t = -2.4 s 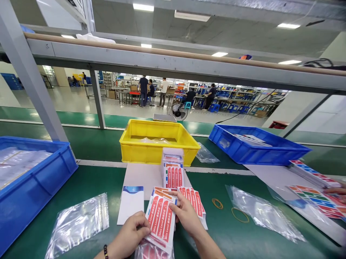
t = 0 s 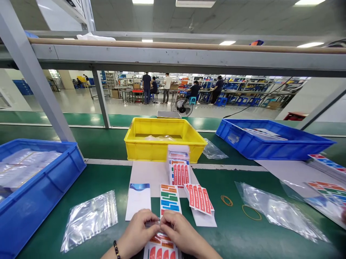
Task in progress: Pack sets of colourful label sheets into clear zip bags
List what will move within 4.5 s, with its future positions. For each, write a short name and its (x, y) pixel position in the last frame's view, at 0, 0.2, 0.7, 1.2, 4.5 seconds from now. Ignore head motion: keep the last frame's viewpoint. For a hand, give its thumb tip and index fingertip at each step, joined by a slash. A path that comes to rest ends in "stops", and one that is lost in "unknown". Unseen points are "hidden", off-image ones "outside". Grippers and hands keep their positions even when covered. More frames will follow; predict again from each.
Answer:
clear zip bag: (90, 219) (90, 219) (90, 219) (93, 217) outside
left hand: (158, 227)/(159, 226) (145, 203)/(148, 198) (119, 196)/(123, 189) (95, 218)/(91, 225) outside
right hand: (164, 226)/(163, 232) (162, 233)/(155, 217) outside/(142, 240) (160, 218)/(154, 216) (174, 219)/(173, 225)

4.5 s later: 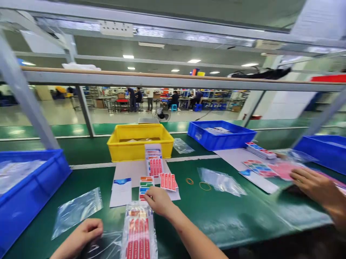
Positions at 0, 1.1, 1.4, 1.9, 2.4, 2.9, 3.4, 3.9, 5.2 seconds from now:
clear zip bag: (104, 245) (102, 222) (115, 217) (134, 208) (150, 201) (150, 201) hidden hidden (136, 210)
white and blue card: (121, 192) (121, 192) (110, 217) (142, 207) hidden hidden hidden hidden hidden
multicolour label sheet: (146, 186) (146, 186) (146, 186) (145, 188) (134, 197) (132, 195) (130, 195) (130, 181) hidden
red label sheet: (168, 182) (168, 182) (168, 182) (168, 182) (168, 182) (166, 183) (159, 176) (132, 199) (144, 187)
left hand: (105, 229)/(94, 242) (96, 209)/(108, 221) (101, 212)/(108, 212) (134, 202)/(138, 208) (130, 185)/(138, 193) (132, 188)/(136, 191) (130, 185)/(136, 189) (132, 189)/(136, 190) (137, 203)/(136, 207)
right hand: (145, 195)/(145, 201) (110, 209)/(111, 212) (139, 181)/(137, 184) (146, 173)/(145, 174) (138, 186)/(136, 189) (168, 189)/(166, 185) (159, 181)/(154, 177) (139, 197)/(136, 194) (150, 175)/(153, 175)

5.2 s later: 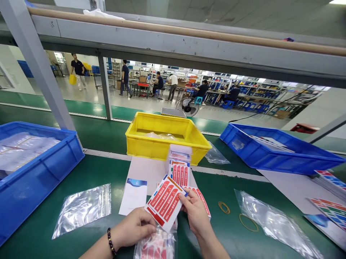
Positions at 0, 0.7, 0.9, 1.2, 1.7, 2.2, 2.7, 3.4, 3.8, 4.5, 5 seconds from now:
red label sheet: (166, 203) (167, 212) (166, 211) (170, 208) (155, 244) (154, 248) (156, 248) (156, 245) (155, 246) (153, 250) (152, 249)
left hand: (157, 231)/(155, 237) (158, 228)/(154, 230) (158, 227)/(154, 228) (157, 226)/(154, 229) (157, 216)/(153, 222) (151, 222)/(150, 222) (152, 221)/(150, 222) (148, 218)/(146, 218) (148, 215)/(147, 216) (150, 224)/(150, 224) (150, 229)/(157, 224)
right hand: (180, 193)/(180, 190) (176, 196)/(175, 191) (176, 196)/(175, 190) (180, 195)/(179, 189) (162, 223)/(160, 222) (161, 224)/(159, 221) (161, 220)/(165, 226) (162, 221)/(165, 224) (161, 219)/(167, 223) (155, 223)/(160, 227) (157, 227)/(157, 233)

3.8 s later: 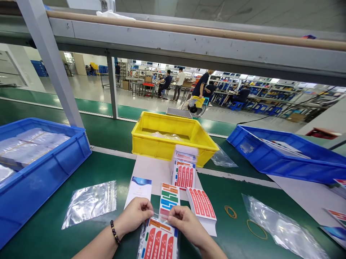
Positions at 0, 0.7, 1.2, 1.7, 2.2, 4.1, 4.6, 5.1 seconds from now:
clear zip bag: (159, 237) (157, 242) (156, 242) (154, 232) stops
red label sheet: (159, 244) (157, 247) (157, 246) (153, 241) hidden hidden hidden hidden
clear zip bag: (91, 203) (91, 203) (91, 203) (93, 199) (156, 224) hidden hidden hidden
white and blue card: (139, 191) (139, 191) (139, 191) (139, 191) (139, 191) (139, 191) (139, 191) (138, 182)
left hand: (153, 213)/(152, 214) (155, 222)/(154, 222) (155, 227)/(161, 223) (104, 203)/(101, 209) (155, 226)/(148, 236) (148, 249)/(139, 246) unknown
right hand: (166, 218)/(172, 222) (160, 222)/(165, 226) (161, 226)/(162, 231) (156, 230)/(156, 234) (154, 218)/(149, 209) (144, 212)/(140, 205) (138, 188)/(139, 176) (147, 169)/(148, 168)

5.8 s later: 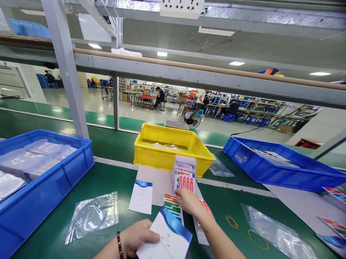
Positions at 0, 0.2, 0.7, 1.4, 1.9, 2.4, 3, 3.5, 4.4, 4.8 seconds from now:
clear zip bag: hidden hidden hidden (205, 242) (205, 242) (205, 242) (205, 242) (205, 242) (174, 247) (171, 244)
multicolour label sheet: (173, 206) (173, 210) (171, 203) (164, 228) (161, 224) (157, 223) (152, 243) hidden hidden hidden
red label sheet: (206, 211) (206, 211) (206, 211) (199, 206) (199, 204) (200, 208) (164, 218) (169, 234) (177, 220) (167, 256)
left hand: (163, 240)/(168, 242) (163, 250)/(168, 252) (163, 237)/(168, 246) (166, 218)/(166, 226) (165, 216)/(164, 222) (161, 209)/(163, 214) (162, 210)/(167, 217) (170, 228)/(173, 232) (171, 238)/(167, 242) (168, 226)/(165, 233)
right hand: (178, 198)/(176, 197) (178, 202)/(175, 198) (181, 191)/(181, 197) (196, 204)/(200, 208) (202, 210)/(203, 214) (209, 211)/(203, 211) (162, 237)/(161, 234) (173, 216)/(168, 210) (186, 204)/(181, 202) (170, 232)/(170, 237)

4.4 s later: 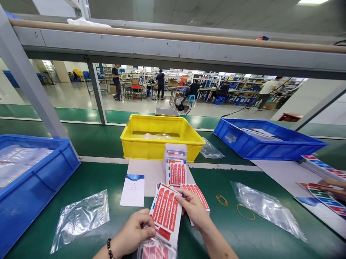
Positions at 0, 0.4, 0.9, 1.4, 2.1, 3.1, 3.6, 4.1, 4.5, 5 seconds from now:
clear zip bag: (157, 248) (156, 243) (155, 243) (153, 249) (151, 244) stops
red label sheet: (166, 212) (156, 251) (157, 252) (156, 258) (151, 248) stops
clear zip bag: (82, 219) (82, 219) (82, 219) (82, 219) (86, 214) (131, 224) (143, 226) (143, 235) (144, 239) (131, 248)
left hand: (160, 231)/(156, 235) (156, 219)/(154, 227) (151, 222)/(148, 224) (154, 233)/(152, 234) (89, 220)/(85, 229) (152, 215)/(148, 224) (146, 213)/(139, 224) (134, 223)/(135, 228) (136, 250)/(136, 258) (143, 228)/(148, 239)
right hand: (175, 194)/(171, 192) (160, 225)/(160, 229) (161, 228)/(158, 223) (156, 230)/(158, 235) (163, 207)/(163, 212) (150, 219)/(151, 228) (149, 218)/(148, 212) (153, 230)/(156, 240) (138, 211)/(134, 197) (145, 188)/(142, 190)

